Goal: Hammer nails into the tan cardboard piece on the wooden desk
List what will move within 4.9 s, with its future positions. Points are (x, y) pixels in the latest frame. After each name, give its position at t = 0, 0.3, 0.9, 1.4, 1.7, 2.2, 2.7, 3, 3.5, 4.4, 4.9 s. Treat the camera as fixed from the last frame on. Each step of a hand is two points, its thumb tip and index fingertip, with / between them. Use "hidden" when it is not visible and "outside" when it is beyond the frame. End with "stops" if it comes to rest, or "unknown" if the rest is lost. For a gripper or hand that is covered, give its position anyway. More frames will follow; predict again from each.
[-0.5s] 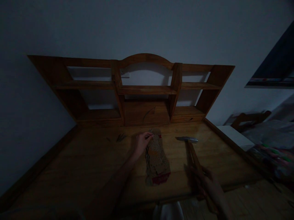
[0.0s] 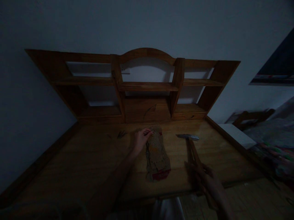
wooden-handled hammer: (196, 156) (196, 157) (196, 157) (196, 156) (196, 156) (197, 151) (188, 143) (177, 141) (170, 143) (170, 145) (169, 147)
right hand: (194, 165)/(194, 169) (194, 165)/(195, 170) (193, 164)/(194, 169) (193, 164)/(194, 169) (193, 164)/(194, 169) (192, 168)/(191, 161) (185, 164)/(183, 155) (181, 156)/(183, 147) (176, 157)/(174, 144) (173, 157)/(171, 146) (173, 159)/(172, 148)

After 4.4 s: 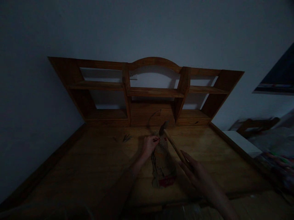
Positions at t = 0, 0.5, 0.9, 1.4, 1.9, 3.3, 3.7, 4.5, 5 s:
wooden-handled hammer: (177, 151) (176, 153) (174, 152) (175, 152) (174, 153) (175, 152) (173, 153) (170, 154) (170, 154)
right hand: (181, 163)/(178, 152) (181, 166)/(179, 154) (179, 165)/(176, 153) (178, 165)/(177, 154) (178, 167)/(177, 154) (180, 167)/(178, 153) (179, 167)/(177, 154) (177, 168)/(175, 154) (176, 169)/(175, 155)

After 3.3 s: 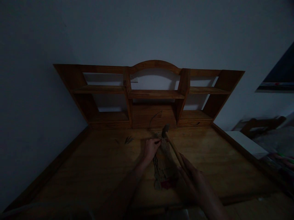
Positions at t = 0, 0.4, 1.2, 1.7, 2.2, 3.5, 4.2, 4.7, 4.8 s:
wooden-handled hammer: (177, 153) (175, 155) (171, 155) (171, 156) (173, 155) (204, 157) (202, 157) (200, 156) (200, 156)
small metal nail: (161, 142) (161, 142) (160, 143) (159, 143) (160, 143) (152, 133) hidden hidden hidden
left hand: (160, 142)/(162, 141) (160, 142)/(162, 141) (161, 142)/(161, 142) (161, 142)/(160, 143) (161, 142)/(161, 142) (152, 134)/(154, 132) unknown
right hand: (181, 168)/(180, 154) (181, 169)/(179, 155) (178, 169)/(177, 156) (177, 171)/(176, 156) (178, 169)/(177, 155) (207, 171)/(204, 164) (203, 167)/(201, 162) stops

